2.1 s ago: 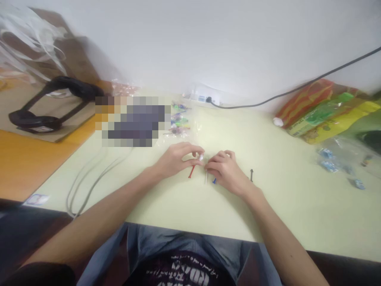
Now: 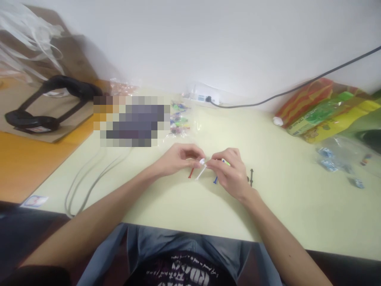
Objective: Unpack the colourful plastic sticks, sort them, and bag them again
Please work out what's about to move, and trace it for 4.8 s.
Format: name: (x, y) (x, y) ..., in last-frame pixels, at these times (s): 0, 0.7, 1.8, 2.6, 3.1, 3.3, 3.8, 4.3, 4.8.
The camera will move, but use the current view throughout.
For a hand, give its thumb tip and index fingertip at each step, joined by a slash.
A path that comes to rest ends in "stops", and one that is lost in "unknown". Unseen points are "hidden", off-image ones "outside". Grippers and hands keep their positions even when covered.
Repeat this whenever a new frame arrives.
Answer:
blue plastic stick: (215, 180) (215, 180) (215, 180) (215, 180) (215, 180) (215, 180) (215, 180) (209, 168) (210, 160)
blue round plastic cap: hidden hidden (219, 167) (219, 166) (212, 168) (211, 167) (205, 160) stops
left hand: (203, 167)/(204, 161) (204, 172)/(204, 168) (203, 172)/(206, 166) (200, 168)/(204, 165) (207, 173)/(215, 164) (208, 173)/(216, 164) (205, 166)/(207, 159) (205, 164)/(208, 159) (204, 164)/(210, 156)
right hand: (212, 164)/(206, 166) (208, 167)/(207, 170) (231, 151)/(230, 155) (216, 170)/(217, 168) (211, 169)/(216, 158) (210, 168)/(217, 159) (221, 176)/(214, 179) (212, 171)/(208, 176) (216, 165)/(207, 169)

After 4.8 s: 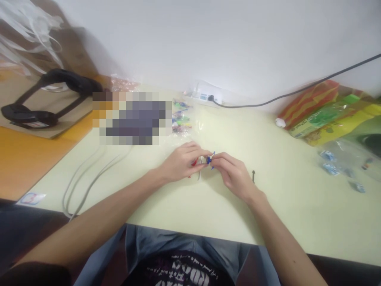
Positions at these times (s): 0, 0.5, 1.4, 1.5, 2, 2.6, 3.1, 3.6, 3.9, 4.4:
blue plastic stick: (213, 160) (217, 159) (210, 159) (210, 159) (211, 160) (212, 167) (220, 165) (209, 168) (210, 171) (210, 171)
green round plastic cap: (231, 171) (231, 171) (231, 171) (231, 171) (231, 171) (231, 171) (231, 171) (231, 171) (228, 173) (215, 171)
left hand: (207, 165)/(213, 156) (207, 163)/(210, 156) (205, 163)/(210, 155) (206, 162)/(209, 155) (208, 166)/(212, 157) (210, 169)/(212, 162) (215, 166)/(216, 160) (206, 169)/(213, 165) (211, 174)/(219, 163) (216, 176)/(221, 170)
right hand: (219, 166)/(209, 170) (225, 163)/(213, 165) (223, 168)/(208, 173) (223, 168)/(209, 172) (220, 162)/(213, 161) (214, 164)/(222, 151) (243, 148)/(248, 151) (230, 167)/(233, 166) (227, 177)/(226, 174) (221, 169)/(219, 169)

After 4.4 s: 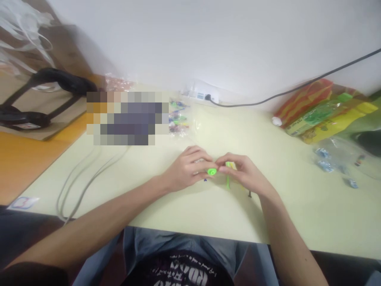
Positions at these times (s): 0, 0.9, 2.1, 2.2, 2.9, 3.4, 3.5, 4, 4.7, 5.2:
green plastic stick: (228, 176) (223, 179) (219, 173) (217, 173) (214, 179) (218, 178) stops
yellow round plastic cap: (236, 179) (236, 179) (236, 179) (236, 179) (236, 179) (236, 179) (236, 179) (232, 179) (234, 170) (232, 171)
left hand: (214, 176)/(218, 170) (212, 176)/(213, 168) (211, 175)/(211, 166) (211, 177)/(212, 167) (212, 179)/(216, 175) (213, 173)/(222, 173) (212, 171)/(222, 173) (211, 174)/(223, 173) (219, 176)/(222, 174) (222, 181)/(230, 167)
right hand: (219, 169)/(217, 169) (223, 173)/(219, 173) (216, 173)/(215, 173) (215, 174)/(215, 174) (215, 173)/(219, 176) (248, 170)/(246, 167) (244, 179)/(242, 174) (232, 182)/(229, 181) (233, 174)/(232, 172) (232, 175)/(230, 172)

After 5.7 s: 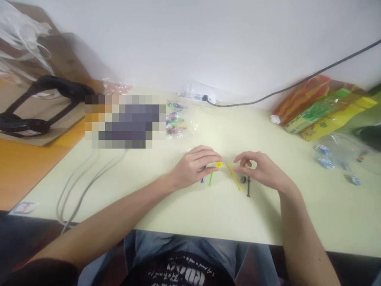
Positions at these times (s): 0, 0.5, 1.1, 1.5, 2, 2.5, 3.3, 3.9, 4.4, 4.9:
yellow plastic stick: (233, 176) (230, 176) (230, 175) (230, 164) (223, 167) (220, 170) (227, 175) (219, 178) stops
yellow round plastic cap: (219, 164) (219, 168) (218, 163) (218, 161) (218, 161) (219, 165) (226, 168) hidden hidden hidden
black round plastic cap: (243, 180) (243, 180) (243, 180) (243, 180) (243, 180) (243, 180) (243, 180) (245, 184) (235, 192) (227, 177)
left hand: (218, 170)/(225, 163) (218, 174)/(226, 168) (216, 169)/(220, 161) (216, 166)/(220, 159) (217, 167)/(220, 159) (217, 168)/(221, 164) (222, 172)/(228, 170) (218, 173)/(226, 174) (231, 193)/(243, 189) (227, 185)/(228, 177)
right hand: (234, 169)/(235, 166) (232, 175)/(225, 175) (229, 169)/(224, 172) (230, 161)/(223, 163) (229, 165)/(220, 170) (228, 167)/(220, 171) (242, 159)/(248, 160) (247, 189)/(245, 182) (237, 193)/(231, 193) (252, 189)/(250, 186)

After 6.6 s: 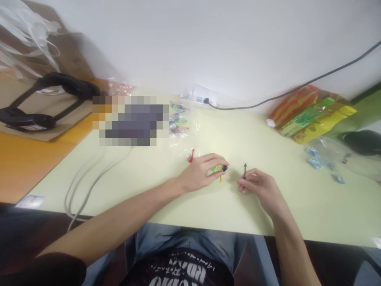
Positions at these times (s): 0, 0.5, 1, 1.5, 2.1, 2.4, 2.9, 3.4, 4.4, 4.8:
black plastic stick: (245, 176) (249, 178) (241, 178) (233, 176) (232, 173) (230, 173) (226, 168) (233, 166) (229, 167) (229, 168)
black round plastic cap: (224, 168) (225, 168) (227, 171) (229, 173) (229, 172) (227, 172) (224, 166) stops
right hand: (240, 180)/(243, 181) (249, 179)/(244, 180) (240, 179)/(240, 177) (234, 177)/(234, 177) (232, 175)/(234, 175) (230, 175)/(232, 177) (227, 169)/(228, 165) (234, 166)/(232, 166) (231, 168)/(230, 167) (230, 168)/(229, 167)

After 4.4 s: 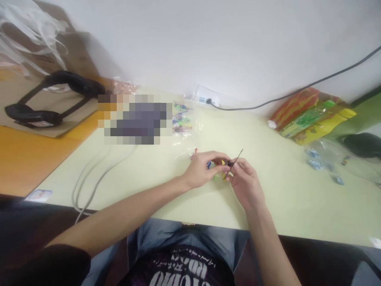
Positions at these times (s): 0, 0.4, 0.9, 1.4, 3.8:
left hand: (230, 169)/(231, 162) (229, 168)/(230, 161) (227, 168)/(230, 163) (226, 168)/(229, 163) (162, 158)/(165, 159)

